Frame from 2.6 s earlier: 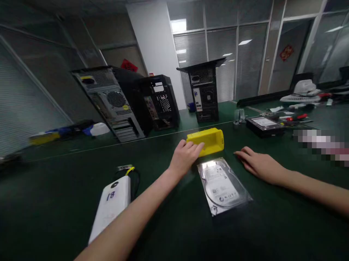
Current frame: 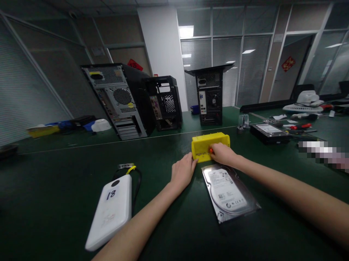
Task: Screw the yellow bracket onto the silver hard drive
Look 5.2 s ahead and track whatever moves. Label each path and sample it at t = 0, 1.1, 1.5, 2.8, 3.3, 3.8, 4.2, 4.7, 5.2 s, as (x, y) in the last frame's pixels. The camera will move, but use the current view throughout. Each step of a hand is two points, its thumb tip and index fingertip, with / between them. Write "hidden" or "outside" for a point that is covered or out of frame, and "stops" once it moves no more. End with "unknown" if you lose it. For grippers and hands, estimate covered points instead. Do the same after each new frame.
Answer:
orange and black screwdriver: (213, 151) (221, 164) (225, 170) (227, 168) stops
left hand: (197, 160)/(194, 160) (199, 163)/(197, 169) (208, 174)/(210, 175) (199, 166)/(202, 166) (201, 169)/(204, 168) stops
right hand: (212, 153)/(211, 151) (208, 165)/(207, 163) (211, 175)/(208, 171) (214, 168)/(211, 163) stops

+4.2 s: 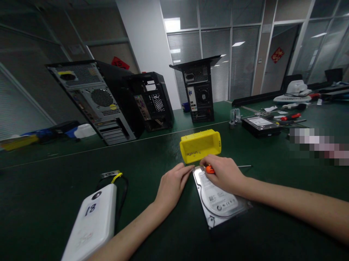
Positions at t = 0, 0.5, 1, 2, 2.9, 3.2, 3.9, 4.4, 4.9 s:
orange and black screwdriver: (219, 168) (219, 169) (219, 168) (219, 169) (219, 169) (219, 169) (205, 134) (193, 140) (192, 143)
right hand: (207, 171)/(203, 167) (207, 172)/(203, 167) (207, 171)/(203, 167) (207, 171)/(203, 168) (207, 172)/(203, 168) (207, 172)/(203, 168) (184, 111)/(185, 115) (180, 115)/(179, 121) (179, 119)/(177, 125)

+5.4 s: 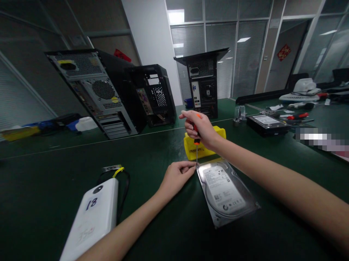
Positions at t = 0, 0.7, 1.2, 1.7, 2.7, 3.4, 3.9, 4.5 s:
orange and black screwdriver: (197, 138) (190, 139) stops
right hand: (183, 112)/(181, 118) (178, 121)/(178, 125) (177, 120)/(178, 126) (175, 122)/(177, 127) (175, 123)/(177, 124) (176, 127)/(179, 126) stops

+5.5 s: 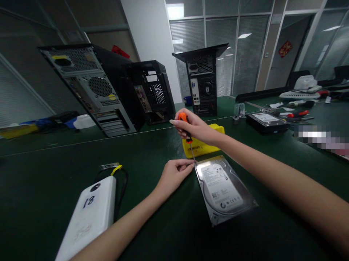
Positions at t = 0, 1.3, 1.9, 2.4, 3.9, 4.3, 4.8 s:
left hand: (194, 164)/(196, 163) (196, 165)/(196, 163) (196, 164)/(197, 164) (196, 164)/(197, 163) (196, 162)/(197, 163) (191, 157)/(195, 162) (192, 158)/(195, 163)
right hand: (173, 123)/(178, 123) (170, 125)/(174, 123) (169, 126)/(173, 124) (171, 121)/(169, 121) (177, 119)/(179, 119) (176, 122)/(182, 119) (182, 115)/(178, 118)

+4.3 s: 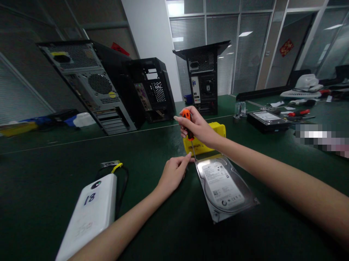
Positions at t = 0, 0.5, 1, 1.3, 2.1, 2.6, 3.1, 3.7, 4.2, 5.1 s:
left hand: (192, 155)/(195, 160) (193, 156)/(196, 161) (193, 156)/(197, 163) (194, 157)/(198, 166) (193, 157)/(197, 162) (198, 166)/(196, 163) (197, 165)/(197, 163) (196, 165)/(197, 162) (195, 165)/(197, 162) (192, 167)/(195, 162)
right hand: (177, 119)/(183, 116) (183, 113)/(179, 115) (180, 117)/(180, 117) (178, 119)/(179, 119) (180, 117)/(180, 118) (180, 121)/(183, 118) (182, 115)/(180, 118) (186, 109)/(175, 119) (185, 113)/(184, 120) (186, 112)/(179, 120)

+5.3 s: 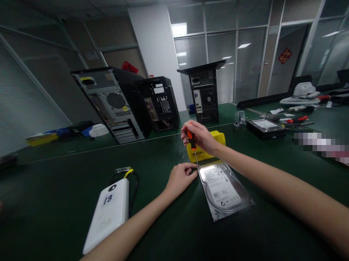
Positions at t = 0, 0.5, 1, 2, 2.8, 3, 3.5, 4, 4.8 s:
right hand: (188, 126)/(185, 131) (190, 121)/(181, 131) (191, 133)/(187, 135) (186, 129)/(183, 133) (191, 137)/(192, 133) (190, 137)/(189, 134) (190, 129)/(181, 132) (188, 135)/(187, 135) (184, 133)/(191, 136)

